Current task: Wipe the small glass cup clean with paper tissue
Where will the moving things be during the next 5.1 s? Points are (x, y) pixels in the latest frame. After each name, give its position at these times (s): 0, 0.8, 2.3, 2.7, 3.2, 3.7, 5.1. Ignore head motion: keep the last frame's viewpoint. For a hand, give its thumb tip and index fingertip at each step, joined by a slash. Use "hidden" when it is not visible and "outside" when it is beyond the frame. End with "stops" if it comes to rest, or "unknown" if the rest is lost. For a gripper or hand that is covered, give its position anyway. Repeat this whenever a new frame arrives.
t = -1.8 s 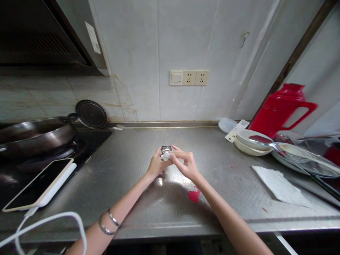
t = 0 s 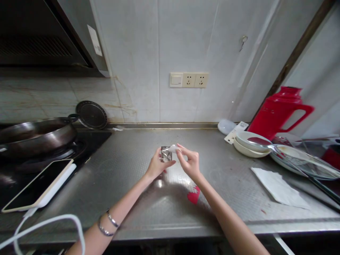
small clear glass cup: (166, 154) (171, 154) (168, 156) (171, 161) (169, 157) (171, 158) hidden
left hand: (176, 161)/(167, 150) (178, 169)/(164, 142) (176, 168)/(168, 148) (176, 173)/(171, 152) (178, 169)/(170, 149) (178, 169)/(171, 150) unknown
right hand: (178, 151)/(172, 152) (170, 151)/(170, 146) (181, 147)/(175, 149) (175, 154)/(168, 155) (175, 151)/(169, 149) (178, 148)/(172, 145) (175, 155)/(167, 150)

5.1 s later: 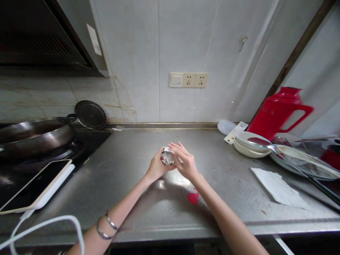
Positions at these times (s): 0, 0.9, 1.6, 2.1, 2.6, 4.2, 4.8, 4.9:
small clear glass cup: hidden (165, 153) (168, 154) (169, 154) (168, 156) (170, 160) stops
small white paper tissue: (169, 149) (170, 149) (171, 146) (169, 145) (170, 144) (169, 154) (167, 161) (170, 151)
right hand: (175, 155)/(167, 151) (175, 154)/(168, 152) (175, 154)/(169, 147) (168, 163)/(168, 145) (170, 153)/(168, 146) (173, 153)/(168, 156) (170, 156)/(166, 160) (175, 151)/(170, 153)

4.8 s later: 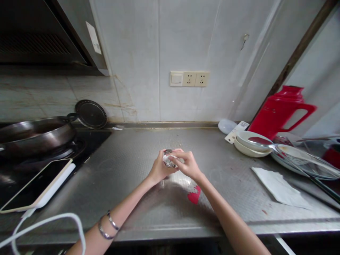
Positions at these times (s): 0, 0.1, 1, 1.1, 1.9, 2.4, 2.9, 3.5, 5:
small clear glass cup: (169, 159) (169, 159) (169, 159) (167, 157) (168, 156) (167, 154) (164, 152) (167, 156) hidden
small white paper tissue: (168, 160) (171, 151) (167, 149) (164, 153) (168, 151) (175, 146) (169, 156) (164, 159) (169, 152)
right hand: (171, 156)/(166, 159) (175, 150)/(171, 152) (172, 153)/(166, 150) (170, 158)/(162, 154) (173, 154)/(166, 152) (178, 149)/(172, 149) (173, 156)/(167, 158) (172, 162)/(162, 160) (172, 159)/(166, 154)

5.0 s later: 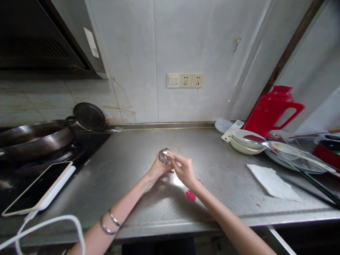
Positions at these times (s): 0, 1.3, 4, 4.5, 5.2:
small white paper tissue: (167, 152) (174, 161) (166, 173) (176, 174) (166, 167)
right hand: (170, 159)/(165, 154) (183, 166)/(174, 161) (173, 184)/(162, 177) (185, 182)/(175, 177) (175, 171)/(165, 168)

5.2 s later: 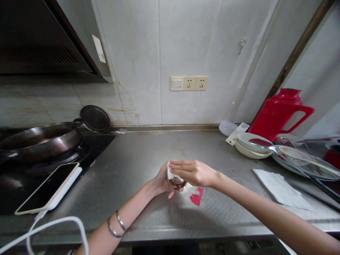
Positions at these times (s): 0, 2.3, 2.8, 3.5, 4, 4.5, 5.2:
small clear glass cup: (177, 178) hidden (173, 170) (177, 165) (176, 166) (176, 165) (176, 162)
small white paper tissue: (171, 171) (161, 169) (177, 178) (172, 163) (178, 164) (180, 167) (190, 155)
right hand: (180, 175)/(170, 172) (170, 179)/(160, 169) (192, 185)/(178, 179) (182, 174)/(171, 163) (187, 175)/(176, 165) (190, 179)/(178, 168) (196, 158)/(191, 157)

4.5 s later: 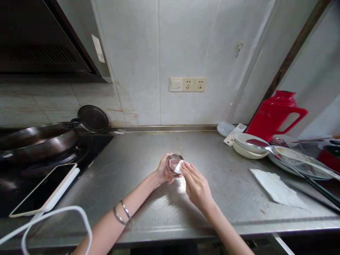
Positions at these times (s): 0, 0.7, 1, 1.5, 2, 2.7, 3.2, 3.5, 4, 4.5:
small clear glass cup: (175, 165) (175, 162) (173, 157) (173, 157) (173, 158) (171, 156) (175, 158) (174, 158) (177, 158) (173, 157)
small white paper tissue: (179, 167) (189, 155) (188, 144) (177, 148) (176, 151) (178, 149) stops
left hand: (173, 153)/(183, 164) (172, 152)/(181, 159) (177, 159)/(172, 148) (179, 167)/(172, 151) (180, 166)/(173, 153) (178, 163)/(169, 150) (182, 166)/(173, 153) (181, 164)/(170, 151) (183, 167)/(175, 152) (182, 164)/(169, 151)
right hand: (189, 178)/(177, 168) (195, 158)/(190, 157) (192, 143)/(188, 148) (179, 146)/(176, 151) (176, 152)/(172, 154) (179, 149)/(179, 158) (180, 149)/(173, 149) (178, 149)/(173, 150) (182, 148)/(176, 148) (179, 150)/(175, 151)

